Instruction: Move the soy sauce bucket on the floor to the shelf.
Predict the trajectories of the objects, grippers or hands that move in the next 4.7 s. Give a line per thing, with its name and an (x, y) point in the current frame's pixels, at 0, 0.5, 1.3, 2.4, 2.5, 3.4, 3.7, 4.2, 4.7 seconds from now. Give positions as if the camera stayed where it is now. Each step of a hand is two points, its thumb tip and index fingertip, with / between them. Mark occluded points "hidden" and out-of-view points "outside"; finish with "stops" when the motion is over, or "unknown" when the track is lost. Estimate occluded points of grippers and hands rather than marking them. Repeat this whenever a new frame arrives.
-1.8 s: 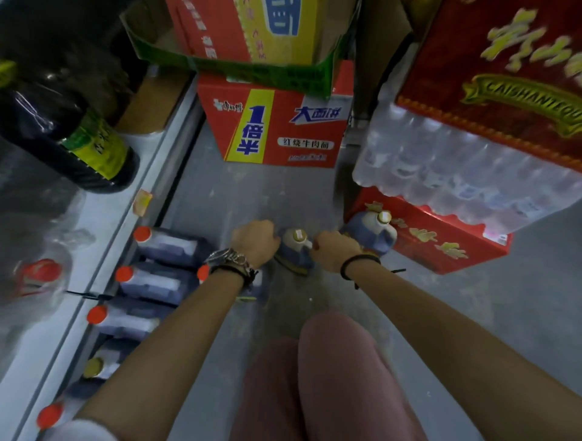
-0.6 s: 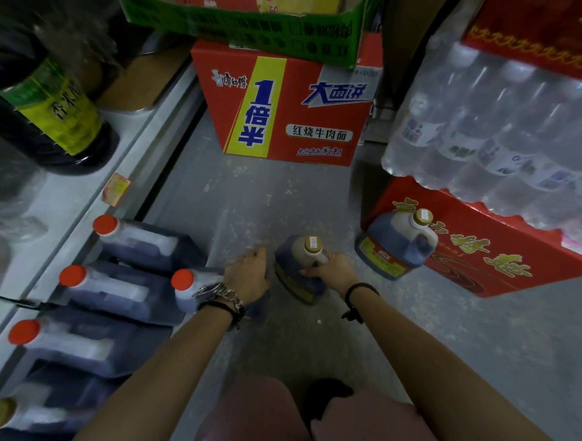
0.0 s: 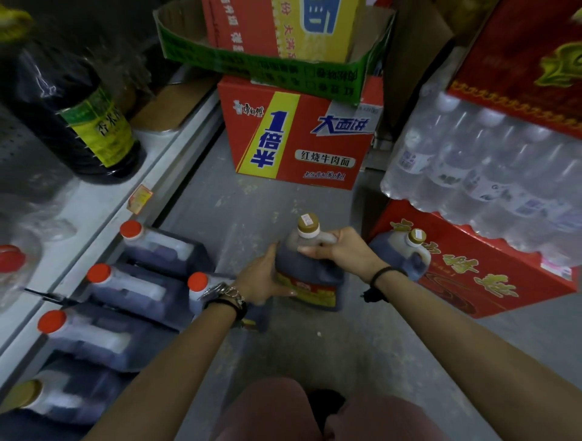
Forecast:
gold-capped soy sauce jug: (309, 266) (292, 226) hidden hidden hidden hidden hidden hidden hidden
left hand: (298, 293)/(281, 236) (299, 283)/(293, 246) outside unknown
right hand: (298, 249)/(316, 256) (283, 179)/(283, 190) unknown

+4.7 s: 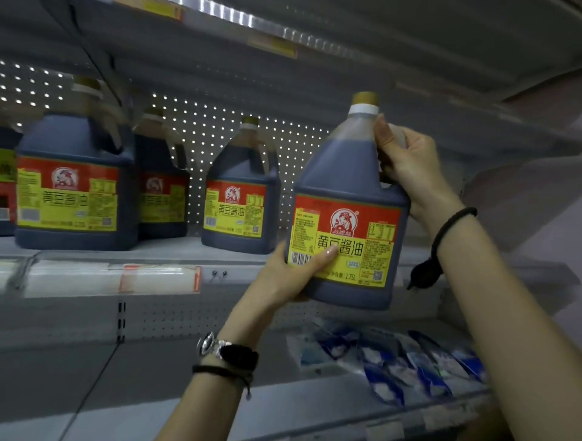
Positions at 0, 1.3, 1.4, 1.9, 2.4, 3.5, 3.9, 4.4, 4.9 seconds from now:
gold-capped soy sauce jug: (350, 214) (317, 201) stops
left hand: (337, 245)/(322, 240) (316, 235)/(281, 213) (316, 234)/(282, 213) (311, 240)/(309, 232) (236, 425)/(244, 427) unknown
right hand: (374, 116)/(377, 144) (333, 153)/(332, 162) (335, 165)/(335, 169) (351, 224)/(349, 220) outside unknown

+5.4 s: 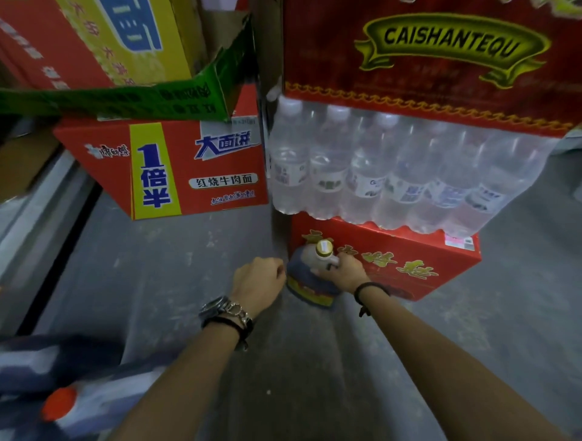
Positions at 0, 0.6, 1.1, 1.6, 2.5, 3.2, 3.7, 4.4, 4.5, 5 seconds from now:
gold-capped soy sauce jug: (314, 273) (310, 303) (278, 296) (196, 301) hidden hidden hidden hidden hidden hidden
left hand: (281, 268)/(280, 275) (270, 296)/(268, 284) (286, 328)/(248, 262) (224, 346)/(207, 287) unknown
right hand: (314, 270)/(330, 266) (307, 287)/(314, 289) (271, 289)/(282, 277) (174, 245)/(193, 257) unknown

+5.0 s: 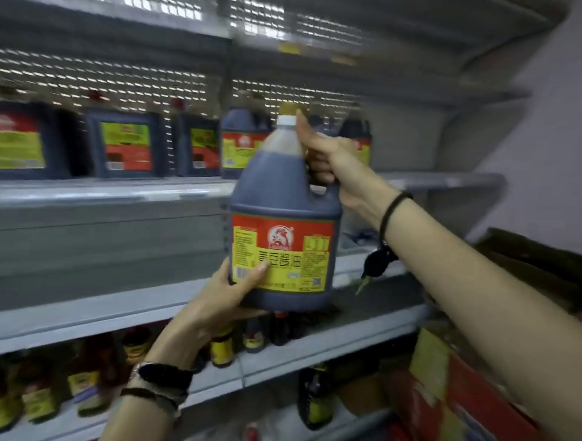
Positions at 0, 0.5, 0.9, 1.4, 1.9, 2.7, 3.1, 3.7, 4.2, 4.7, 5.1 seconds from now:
gold-capped soy sauce jug: (284, 221) (425, 189) (453, 161) (429, 142) (401, 135) (390, 147) (389, 147) (384, 152) (384, 152) (384, 152) hidden
left hand: (268, 263)/(266, 256) (405, 222)/(393, 217) (432, 189)/(424, 188) (419, 161)/(414, 162) (403, 146)/(388, 149) (386, 159)/(371, 159) (382, 161)/(369, 160) (381, 167)/(367, 162) (386, 184)/(378, 169) (395, 272)/(387, 271) (396, 329)/(391, 326)
right hand: (293, 121)/(314, 151) (447, 108)/(451, 128) (478, 89)/(492, 108) (446, 91)/(451, 105) (409, 99)/(411, 108) (402, 137)/(401, 140) (394, 170)/(398, 160) (395, 166)/(398, 161) (405, 194)/(409, 203) (418, 280)/(416, 286) (437, 351)/(441, 360)

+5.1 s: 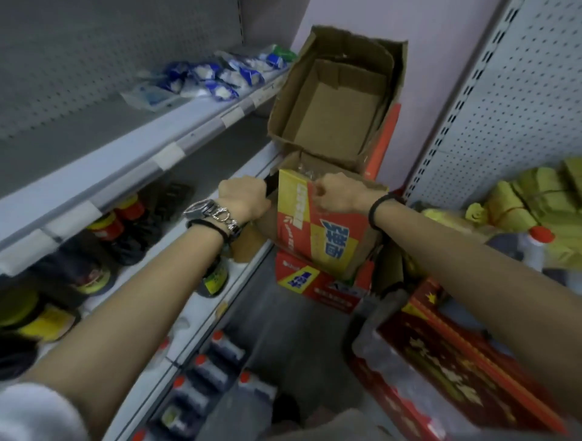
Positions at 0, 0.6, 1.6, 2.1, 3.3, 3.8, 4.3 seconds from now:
left hand: (265, 195)/(258, 192) (229, 389)/(218, 375) outside (182, 433)/outside (244, 387)/(243, 368) (249, 398)/(246, 374) (247, 409)/(240, 371)
right hand: (314, 198)/(320, 207) (309, 383)/(310, 393) outside outside (252, 387)/(262, 382) (247, 389)/(259, 389) (243, 393)/(260, 386)

